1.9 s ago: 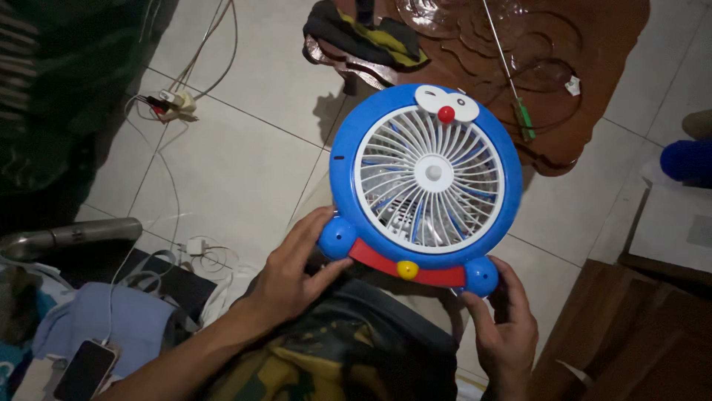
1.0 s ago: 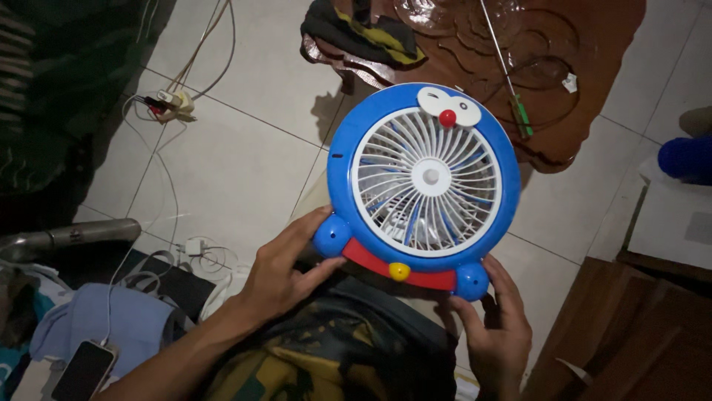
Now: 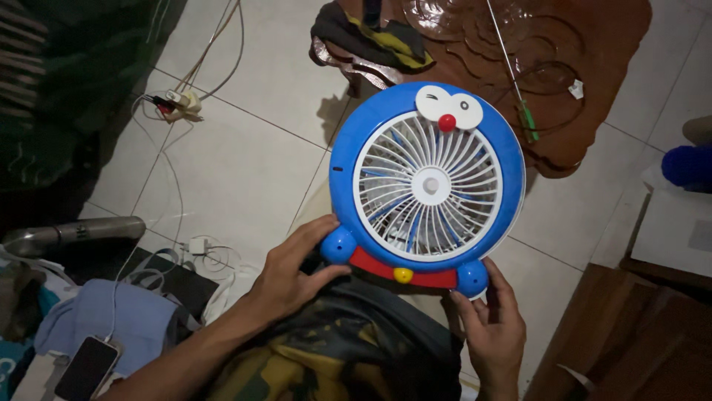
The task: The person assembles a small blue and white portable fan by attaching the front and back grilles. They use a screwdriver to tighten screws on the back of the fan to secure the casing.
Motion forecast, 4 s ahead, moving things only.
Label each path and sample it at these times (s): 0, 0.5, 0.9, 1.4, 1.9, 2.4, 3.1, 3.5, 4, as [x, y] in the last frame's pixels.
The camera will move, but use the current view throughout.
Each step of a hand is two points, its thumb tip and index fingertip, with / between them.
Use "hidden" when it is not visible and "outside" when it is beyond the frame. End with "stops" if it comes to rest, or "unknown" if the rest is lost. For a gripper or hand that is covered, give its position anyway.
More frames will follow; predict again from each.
blue and white cartoon portable fan: [427, 186] [424, 181] [432, 183] [430, 177] [424, 164] [431, 181] [436, 180] [439, 185] [439, 186]
left hand: [346, 273]/[334, 220] [347, 268]/[333, 222] [350, 255]/[348, 220] [343, 244]/[343, 210] [354, 134]/[323, 98] [398, 131]/[372, 99] [383, 111]/[370, 105] [390, 115]/[371, 96] [391, 129]/[364, 99]
right hand: [457, 292]/[486, 259] [474, 278]/[486, 256] [480, 272]/[489, 250] [478, 268]/[489, 246] [464, 253]/[495, 223] [494, 248]/[513, 229] [513, 209]/[534, 196] [504, 214]/[526, 204] [502, 214]/[527, 207]

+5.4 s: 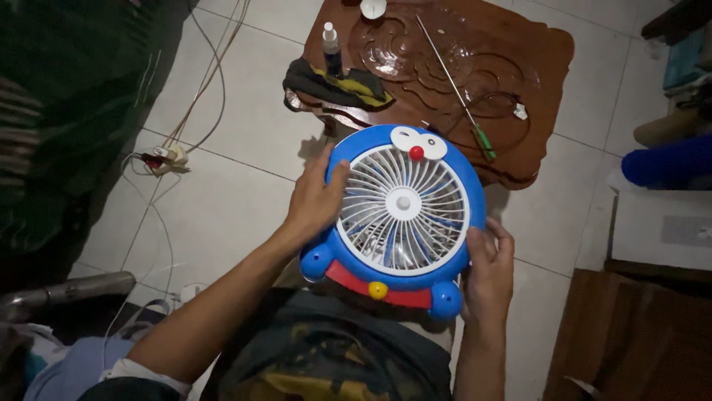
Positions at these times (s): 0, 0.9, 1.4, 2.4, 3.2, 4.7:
left hand: [343, 163]/[330, 143] [334, 160]/[326, 144] [324, 226]/[313, 191] [330, 288]/[315, 242] [331, 290]/[315, 242] [335, 251]/[347, 194]
right hand: [478, 229]/[485, 218] [446, 306]/[457, 277] [429, 308]/[461, 276] [432, 313]/[462, 275] [433, 310]/[463, 271] [465, 283]/[492, 228]

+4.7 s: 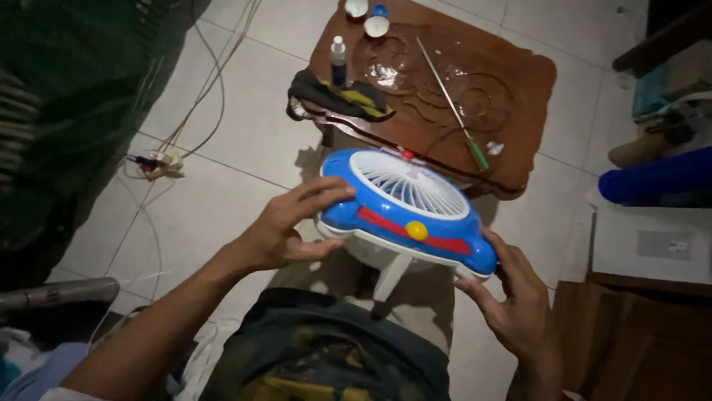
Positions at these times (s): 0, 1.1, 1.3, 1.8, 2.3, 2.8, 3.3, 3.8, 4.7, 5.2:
blue and white cartoon portable fan: [403, 214] [405, 252] [408, 253] [412, 253] [401, 242] [393, 242] [391, 249] [389, 236] [364, 224] [388, 212]
left hand: [339, 247]/[352, 193] [331, 270]/[335, 199] [338, 277]/[342, 202] [345, 277]/[343, 210] [334, 286]/[343, 236] [320, 294]/[339, 259] [311, 324]/[327, 293] [316, 278]/[321, 274] [304, 189]/[310, 187] [369, 236]/[362, 188]
right hand: [460, 280]/[485, 229] [464, 299]/[498, 235] [467, 299]/[500, 240] [475, 294]/[504, 239] [458, 311]/[488, 255] [438, 326]/[472, 281] [456, 320]/[463, 297] [445, 312]/[446, 285] [396, 298]/[420, 266] [387, 248]/[423, 222]

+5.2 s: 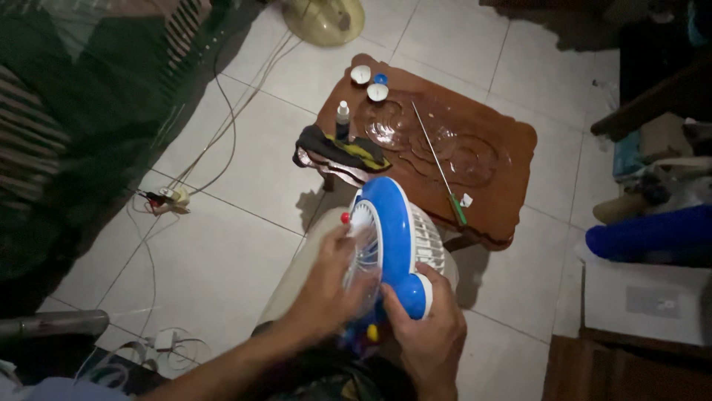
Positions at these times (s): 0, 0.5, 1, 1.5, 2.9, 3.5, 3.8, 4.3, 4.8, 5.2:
blue and white cartoon portable fan: [389, 254] [336, 289] [310, 264] [312, 219] [332, 290] [330, 296] [330, 300] [323, 305] [329, 301] [334, 303]
white dome-shaped plastic cap: [378, 92] [378, 92] [378, 92] [383, 106] [414, 215] [390, 228] [393, 236] [410, 254] [423, 262] [411, 255]
left hand: [371, 275]/[367, 231] [387, 295]/[414, 236] [359, 220]/[360, 203] [355, 190]/[355, 189] [385, 234]/[400, 201] [362, 240]/[400, 199] [372, 255]/[408, 210] [380, 271]/[419, 223] [390, 258]/[416, 214] [399, 247]/[420, 221]
right hand: [387, 287]/[420, 264] [397, 265]/[401, 236] [377, 155]/[371, 159] [391, 106]/[400, 107] [425, 228]/[438, 192] [390, 254]/[409, 220] [401, 257]/[407, 230] [410, 274]/[443, 239] [424, 278]/[453, 247] [417, 279]/[437, 248]

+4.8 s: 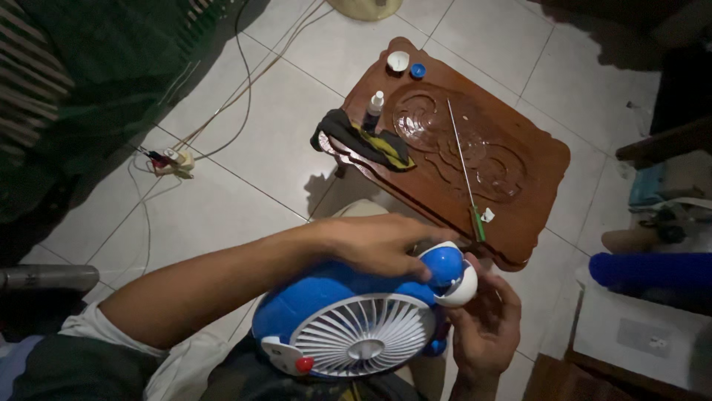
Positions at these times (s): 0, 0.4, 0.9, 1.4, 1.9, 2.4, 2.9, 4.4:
blue and white cartoon portable fan: [349, 317] [353, 319] [350, 317] [356, 312] [364, 308] [360, 303] [361, 301] [423, 311]
white dome-shaped plastic cap: [461, 290] [453, 283] [447, 273] [445, 254] [441, 241] [433, 230] [433, 232] [447, 316]
left hand: [423, 280]/[454, 234] [433, 269]/[456, 240] [440, 236]/[448, 234] [439, 269]/[436, 226] [438, 246]/[442, 214] [423, 239]/[437, 210] [423, 228]/[431, 213] [418, 348]/[471, 281]
right hand: [452, 303]/[489, 274] [446, 304]/[474, 275] [429, 283]/[465, 280] [424, 267]/[451, 271] [435, 267]/[457, 236] [415, 259]/[447, 241] [441, 241]/[439, 214] [414, 334]/[459, 279]

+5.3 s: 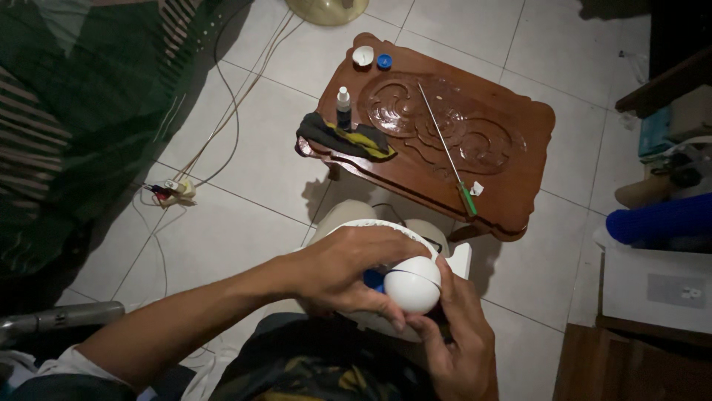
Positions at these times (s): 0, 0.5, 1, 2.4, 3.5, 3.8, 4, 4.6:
blue and white cartoon portable fan: [387, 287] [391, 289] [388, 273] [348, 263] [363, 237] [360, 243] [360, 246] [356, 249]
white dome-shaped plastic cap: [411, 292] [421, 290] [373, 292] [296, 253] [322, 208] [320, 209] stops
long green-handled screwdriver: [446, 150] [446, 150] [446, 150] hidden [448, 141] [498, 265] [462, 279] [465, 289]
left hand: [398, 331]/[427, 257] [403, 332]/[443, 258] [358, 328]/[401, 262] [324, 268]/[302, 226] [341, 221]/[340, 192] [342, 226]/[342, 194] stops
right hand: [414, 315]/[440, 256] [420, 312]/[447, 259] [370, 315]/[405, 266] [335, 301]/[348, 259] [472, 196]/[475, 192] [537, 289]/[530, 273] [545, 339]/[530, 323] [546, 348]/[532, 329]

